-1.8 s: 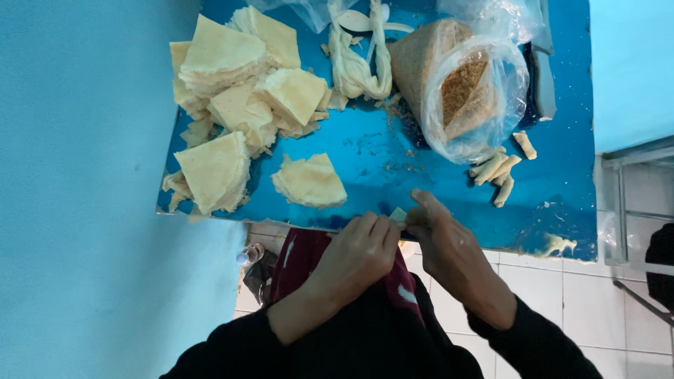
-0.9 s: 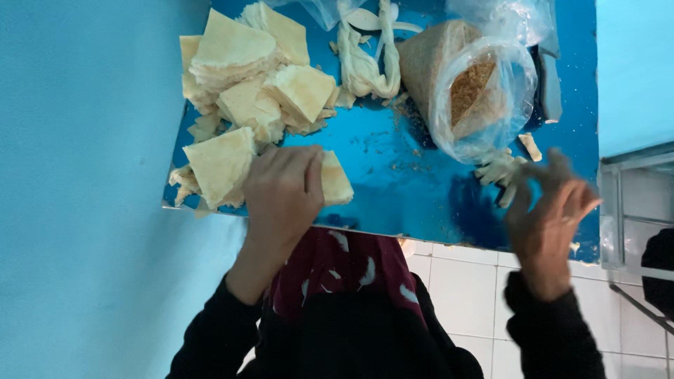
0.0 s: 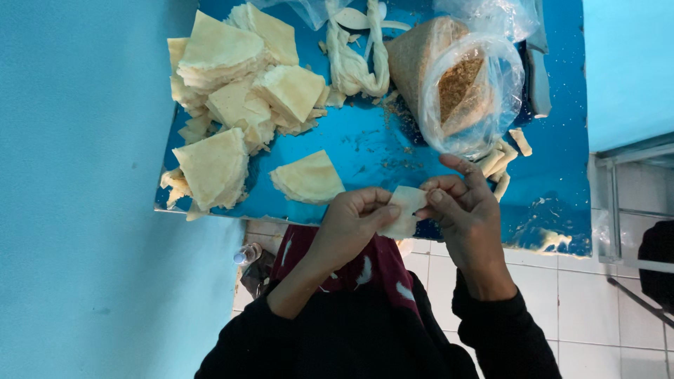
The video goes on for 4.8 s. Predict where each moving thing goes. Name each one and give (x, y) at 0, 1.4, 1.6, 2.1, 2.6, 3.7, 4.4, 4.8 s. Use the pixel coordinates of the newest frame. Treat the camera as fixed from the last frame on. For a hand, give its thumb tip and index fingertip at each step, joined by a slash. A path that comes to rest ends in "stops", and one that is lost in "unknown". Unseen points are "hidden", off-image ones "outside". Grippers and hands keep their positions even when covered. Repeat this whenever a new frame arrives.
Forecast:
thin pale pastry wrapper: (404, 212) (352, 27) stops
thin pale pastry wrapper: hidden hidden hidden (317, 177) (317, 171) (400, 207) (395, 213) (395, 213)
left hand: (395, 209)/(403, 207) (328, 111)/(327, 93) (303, 170)/(303, 167) (319, 210)/(321, 189) (317, 223)/(324, 192) (346, 155)/(346, 137) (361, 241)/(365, 221) (368, 238)/(365, 228)
right hand: (435, 191)/(445, 158) (413, 208)/(421, 170) (350, 204)/(354, 165) (346, 177)/(346, 140) (331, 169)/(336, 134) (430, 235)/(433, 200) (552, 291)/(523, 255) (458, 235)/(419, 205)

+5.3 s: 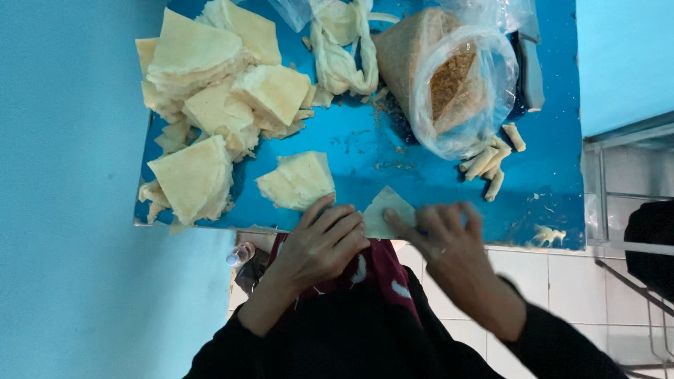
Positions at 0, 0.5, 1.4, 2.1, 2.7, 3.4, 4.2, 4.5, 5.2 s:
thin pale pastry wrapper: (388, 214) (388, 214) (374, 217) (393, 211) (391, 206) (388, 201) (388, 196) (387, 217) (447, 176)
left hand: (366, 241)/(359, 230) (366, 235)/(360, 224) (367, 230)/(355, 222) (377, 228)/(367, 223) (378, 239)/(388, 223) (380, 235)/(383, 216) (376, 220)/(376, 208) (369, 247)/(369, 228) (292, 198)/(277, 168)
right hand: (432, 233)/(393, 204) (437, 91)/(458, 51) (391, 220)/(398, 192) (429, 214)/(426, 184) (417, 224)/(421, 187) (409, 219)/(404, 186) (407, 209)/(398, 180) (410, 228)/(406, 204) (450, 184)/(454, 169)

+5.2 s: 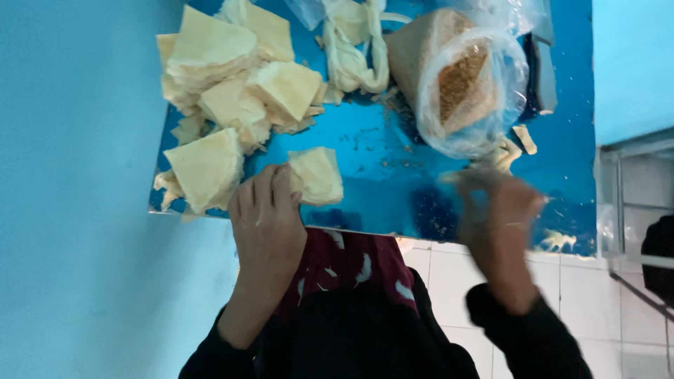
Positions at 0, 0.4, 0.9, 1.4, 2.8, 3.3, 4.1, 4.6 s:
thin pale pastry wrapper: (455, 177) (515, 134) stops
thin pale pastry wrapper: (315, 174) (319, 174) (363, 191) (410, 209) (410, 209) (410, 209) (397, 207) (407, 209)
left hand: (300, 195)/(287, 165) (304, 189)/(292, 172) (305, 188)/(294, 166) (383, 247)/(394, 229) (375, 240)/(394, 225) (383, 239)/(396, 221) (381, 229)/(373, 217) (390, 222)/(382, 220)
right hand: (458, 186)/(463, 171) (336, 202)/(334, 165) (477, 160)/(497, 132) (578, 279)/(557, 235) (460, 195)/(450, 182) (442, 92)/(465, 61) (406, 224)/(404, 206) (445, 216)/(437, 187)

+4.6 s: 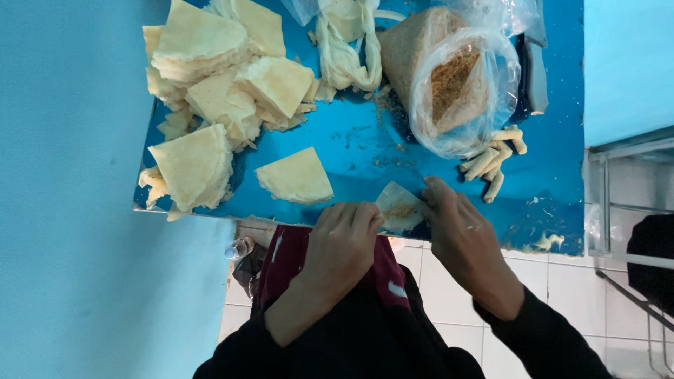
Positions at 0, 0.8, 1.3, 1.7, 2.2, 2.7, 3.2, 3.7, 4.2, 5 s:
thin pale pastry wrapper: (399, 207) (399, 202) (394, 197) (397, 198) (394, 189) (414, 193) (439, 198) (468, 204) stops
thin pale pastry wrapper: hidden hidden hidden hidden hidden hidden hidden (300, 170) (294, 171) (420, 137)
left hand: (381, 221)/(374, 218) (391, 226)/(394, 216) (387, 225)/(391, 208) (390, 195)/(387, 194) (383, 210)/(385, 201) (398, 232)/(386, 182) (289, 216)/(277, 188) (301, 224)/(302, 191) stops
right hand: (436, 215)/(429, 186) (415, 236)/(412, 186) (412, 212)/(411, 182) (408, 197)/(404, 151) (411, 205)/(410, 169) (415, 236)/(399, 194) (498, 171)/(501, 144) (319, 173)/(319, 136) (309, 185)/(305, 146) (432, 139)/(444, 101)

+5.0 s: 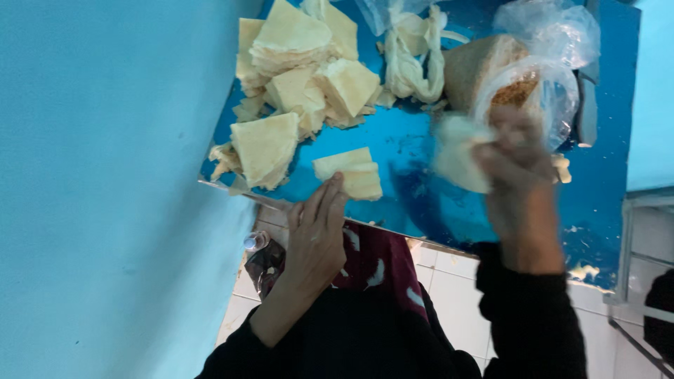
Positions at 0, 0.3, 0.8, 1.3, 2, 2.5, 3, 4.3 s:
thin pale pastry wrapper: (464, 154) (426, 211) (425, 206) (436, 217) (551, 212) (429, 222) stops
thin pale pastry wrapper: hidden hidden hidden hidden (346, 175) (337, 163) stops
left hand: (334, 222)/(342, 193) (365, 230)/(372, 209) (398, 226)/(404, 207) (432, 229)/(428, 220) (349, 186)/(339, 175) (398, 244)/(413, 230) (390, 245)/(396, 239) (384, 242)/(393, 233)
right hand: (475, 158)/(493, 123) (429, 233)/(428, 214) (424, 228)/(434, 206) (445, 225)/(460, 202) (550, 215)/(586, 205) (505, 238)/(525, 206) (516, 213)/(490, 183) (474, 114)/(512, 79)

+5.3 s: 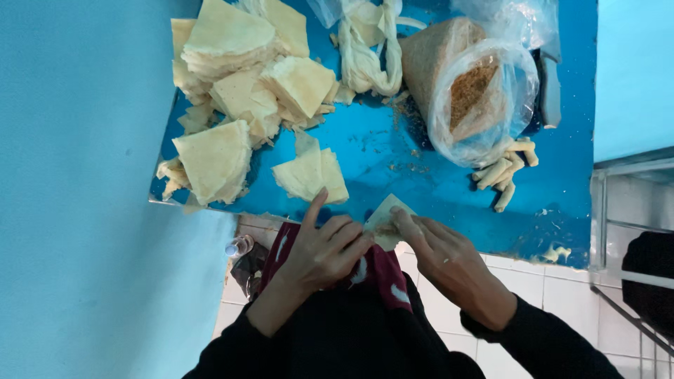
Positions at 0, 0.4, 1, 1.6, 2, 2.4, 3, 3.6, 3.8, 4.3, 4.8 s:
thin pale pastry wrapper: (389, 221) (394, 221) (394, 215) (391, 209) (389, 209) (389, 205) (389, 214) (391, 201) (389, 200) (487, 171) hidden
thin pale pastry wrapper: (303, 164) (303, 164) (303, 164) (303, 164) (303, 164) (303, 164) (303, 164) (303, 164) (305, 152) (296, 158) (381, 217)
left hand: (364, 243)/(367, 237) (371, 241)/(375, 236) (386, 247)/(390, 234) (388, 231)/(389, 217) (380, 238)/(383, 222) (384, 216)/(381, 217) (375, 235)/(377, 222) (381, 209)/(349, 154) (325, 190)/(308, 163) (292, 159)/(293, 157) (377, 220)/(378, 204)
right hand: (425, 244)/(398, 208) (428, 233)/(426, 195) (428, 247)/(414, 207) (403, 222)/(407, 180) (409, 234)/(400, 199) (402, 219)/(401, 174) (408, 230)/(403, 184) (435, 234)/(409, 176) (397, 208)/(403, 169) (529, 162)/(566, 124) (410, 211)/(433, 165)

